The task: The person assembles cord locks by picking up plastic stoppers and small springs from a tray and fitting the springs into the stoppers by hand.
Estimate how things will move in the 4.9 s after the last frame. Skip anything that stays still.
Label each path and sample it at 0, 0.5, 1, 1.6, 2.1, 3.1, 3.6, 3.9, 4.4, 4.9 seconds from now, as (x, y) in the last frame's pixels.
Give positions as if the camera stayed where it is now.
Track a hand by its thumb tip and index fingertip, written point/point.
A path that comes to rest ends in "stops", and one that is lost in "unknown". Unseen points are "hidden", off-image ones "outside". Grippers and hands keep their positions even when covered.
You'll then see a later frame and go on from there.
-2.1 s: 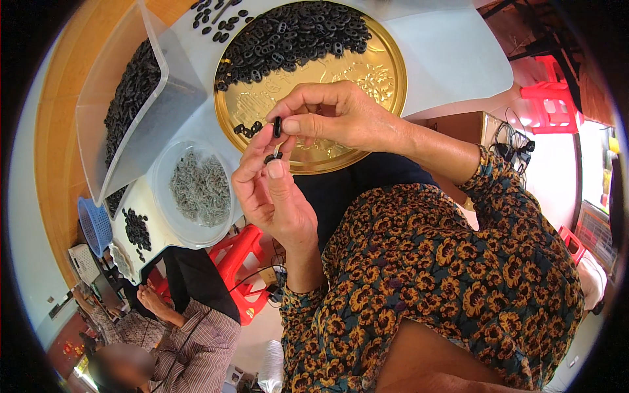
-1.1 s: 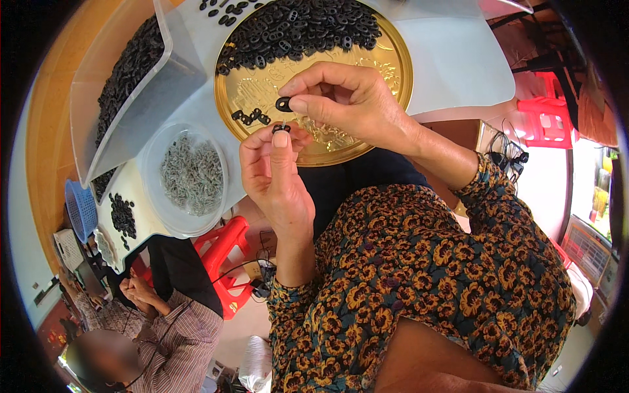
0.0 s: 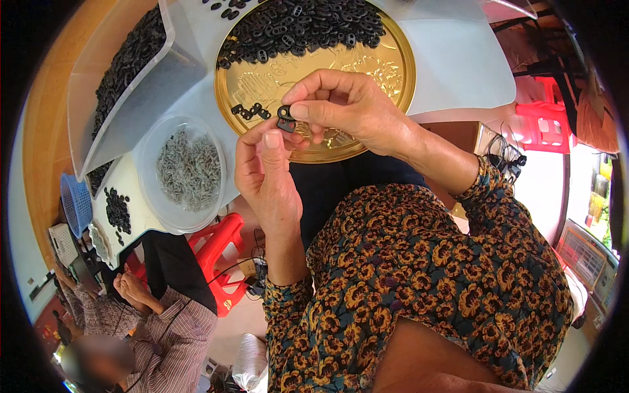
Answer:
black oval cord lock shell: (285, 113) (282, 127) (283, 134) (283, 136) (292, 109) hidden hidden hidden hidden hidden
black plastic cord lock plunger: (286, 126) (287, 138) (288, 145) (290, 131) (293, 118) hidden hidden hidden hidden hidden
left hand: (269, 133)/(276, 119) (265, 142)/(280, 110) (257, 149)/(294, 113) (275, 145)/(297, 125) (241, 144)/(279, 97) (295, 139)/(301, 125) (296, 138)/(302, 123) (296, 139)/(302, 124) (305, 147)/(309, 133) (292, 152)/(297, 135)
right hand: (300, 110)/(290, 104) (298, 118)/(284, 95) (299, 121)/(280, 95) (299, 130)/(278, 101) (312, 108)/(298, 65) (323, 41)/(317, 33) (314, 62)/(311, 55) (310, 68)/(308, 61) (288, 85)/(288, 75) (282, 106)/(282, 96)

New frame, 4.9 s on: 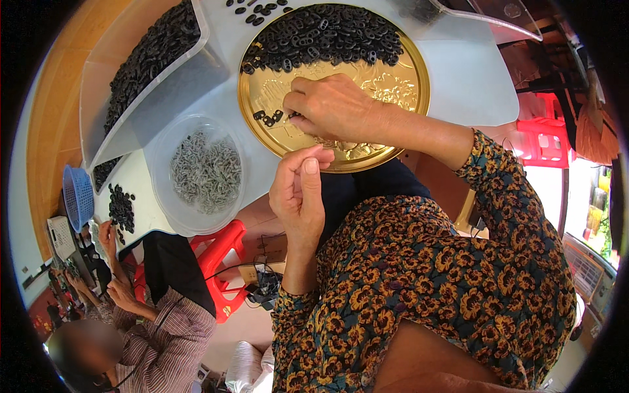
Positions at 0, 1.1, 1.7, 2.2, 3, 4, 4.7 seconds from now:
black plastic cord lock plunger: (293, 115) (308, 130) (309, 136) (308, 178) (310, 174) (301, 171) (311, 138)
left hand: (311, 161)/(315, 145) (310, 137)/(302, 125) (306, 139)/(309, 132) (313, 185)/(308, 173) (312, 178)/(309, 162) (300, 176)/(295, 164) (309, 143)/(305, 133)
right hand: (299, 116)/(299, 107) (318, 126)/(307, 117) (321, 136)/(318, 127) (321, 179)/(316, 173) (382, 100)/(381, 94) (334, 133)/(334, 126) (328, 130)/(318, 126)

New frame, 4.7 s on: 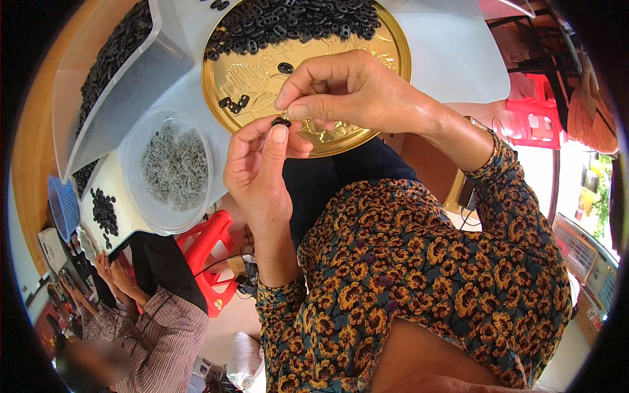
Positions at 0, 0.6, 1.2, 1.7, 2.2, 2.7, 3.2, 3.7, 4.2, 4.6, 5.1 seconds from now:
black plastic cord lock plunger: (281, 122) (274, 127) (275, 116) (268, 111) (267, 108) (281, 108) (290, 106) stops
small metal spring: (285, 114) (290, 112) (288, 113) (285, 109) (291, 102) (295, 100) (296, 99) (294, 99) hidden hidden hidden
left hand: (279, 128)/(275, 117) (274, 134)/(264, 121) (279, 126)/(262, 113) (276, 117)/(257, 106) (269, 115)/(255, 107) (281, 116)/(275, 106) (286, 114)/(284, 104) (288, 113)/(287, 106) (285, 113)/(281, 107) stops
right hand: (297, 111)/(287, 108) (301, 111)/(284, 98) (303, 110)/(279, 90) (296, 116)/(278, 84) (307, 102)/(294, 87) (306, 96)/(298, 89) (303, 96)/(291, 87) (301, 97)/(285, 87) (299, 102)/(280, 85) (299, 106)/(294, 92) (298, 101)/(293, 97)

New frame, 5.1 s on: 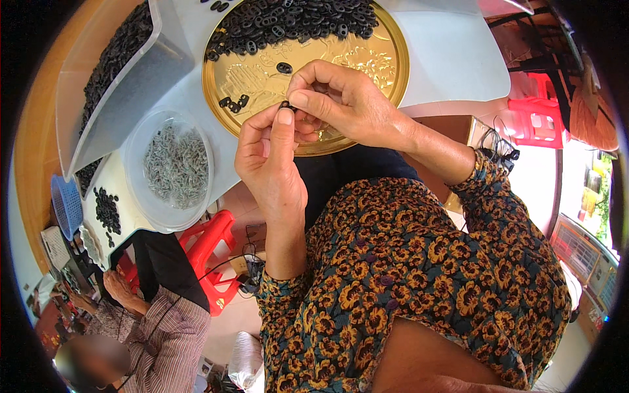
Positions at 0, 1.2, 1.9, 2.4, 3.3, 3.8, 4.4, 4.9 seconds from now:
black plastic cord lock plunger: (287, 105) (288, 104) (287, 103) (285, 102) (285, 103) (290, 107) (293, 94) (299, 102)
right hand: (297, 100)/(292, 96) (298, 94)/(295, 91) (296, 93)/(295, 92) (294, 95)/(294, 93) (304, 84)/(296, 82) (307, 105)/(308, 98) (311, 84)/(313, 78) (318, 100)/(322, 93)

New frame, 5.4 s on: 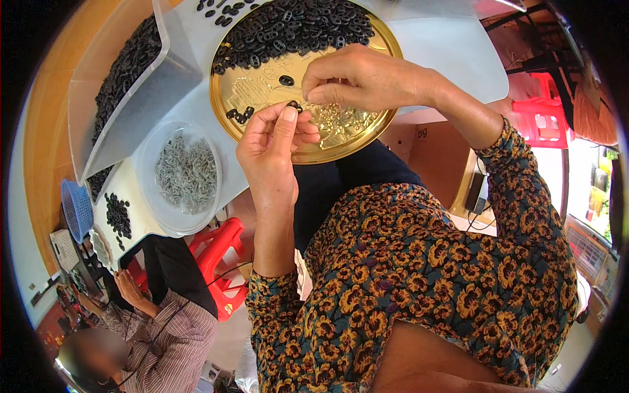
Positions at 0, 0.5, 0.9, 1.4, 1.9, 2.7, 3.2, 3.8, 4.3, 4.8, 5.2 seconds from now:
black oval cord lock shell: (286, 81) (286, 81) (286, 81) (286, 81) (281, 88) (269, 90) (279, 85) (278, 98) (280, 97) (277, 107) (281, 101)
black plastic cord lock plunger: (294, 106) (296, 106) (312, 118) (283, 117) (268, 123) (261, 131) (267, 121) (274, 115) (274, 116) (277, 115) (284, 112)
left hand: (290, 109)/(292, 105) (293, 112)/(293, 106) (308, 124)/(308, 118) (283, 123)/(282, 117) (267, 128)/(267, 120) (257, 140)/(253, 124) (265, 130)/(261, 117) (269, 122)/(268, 115) (268, 124)/(268, 119) (272, 120)/(274, 115) (281, 122)/(279, 111)
right hand: (318, 104)/(322, 99) (314, 107)/(319, 98) (327, 120)/(337, 111) (301, 101)/(305, 101) (288, 88)/(285, 77) (283, 94)/(270, 83) (292, 88)/(277, 79) (290, 102)/(277, 90) (291, 102)/(280, 90) (289, 110)/(279, 100) (291, 99)/(277, 96)

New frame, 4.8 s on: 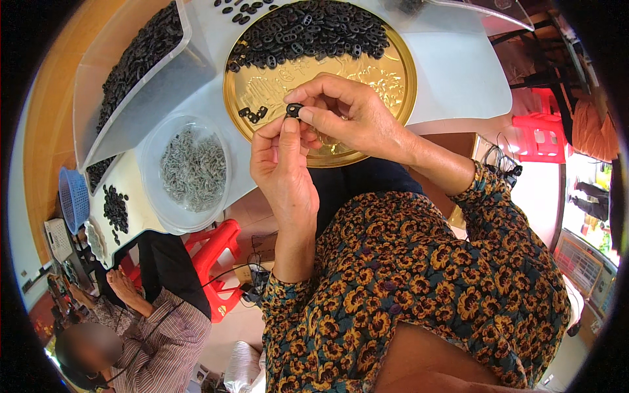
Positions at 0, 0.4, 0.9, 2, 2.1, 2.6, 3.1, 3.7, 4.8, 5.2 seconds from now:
black oval cord lock shell: (294, 109) (299, 104) (288, 125) (284, 124) (287, 121) hidden hidden hidden hidden hidden
black plastic cord lock plunger: (292, 117) (300, 115) (291, 131) (283, 132) (289, 130) hidden hidden hidden hidden hidden
black plastic cord lock plunger: hidden hidden hidden hidden hidden hidden (325, 54) hidden (311, 118) (330, 140)
left hand: (288, 122)/(289, 118) (296, 124)/(294, 113) (286, 133)/(291, 104) (248, 137)/(290, 99) (260, 136)/(293, 99) (272, 150)/(287, 112) (274, 148)/(286, 124) (277, 140)/(286, 121) (304, 125)/(305, 111) (327, 151)/(323, 137)
right hand: (305, 114)/(294, 102) (308, 102)/(293, 98) (301, 120)/(284, 95) (305, 115)/(292, 89) (308, 116)/(295, 89) outside (340, 56)/(334, 48) (306, 87)/(308, 80) (322, 101)/(310, 107) (344, 144)/(338, 135)

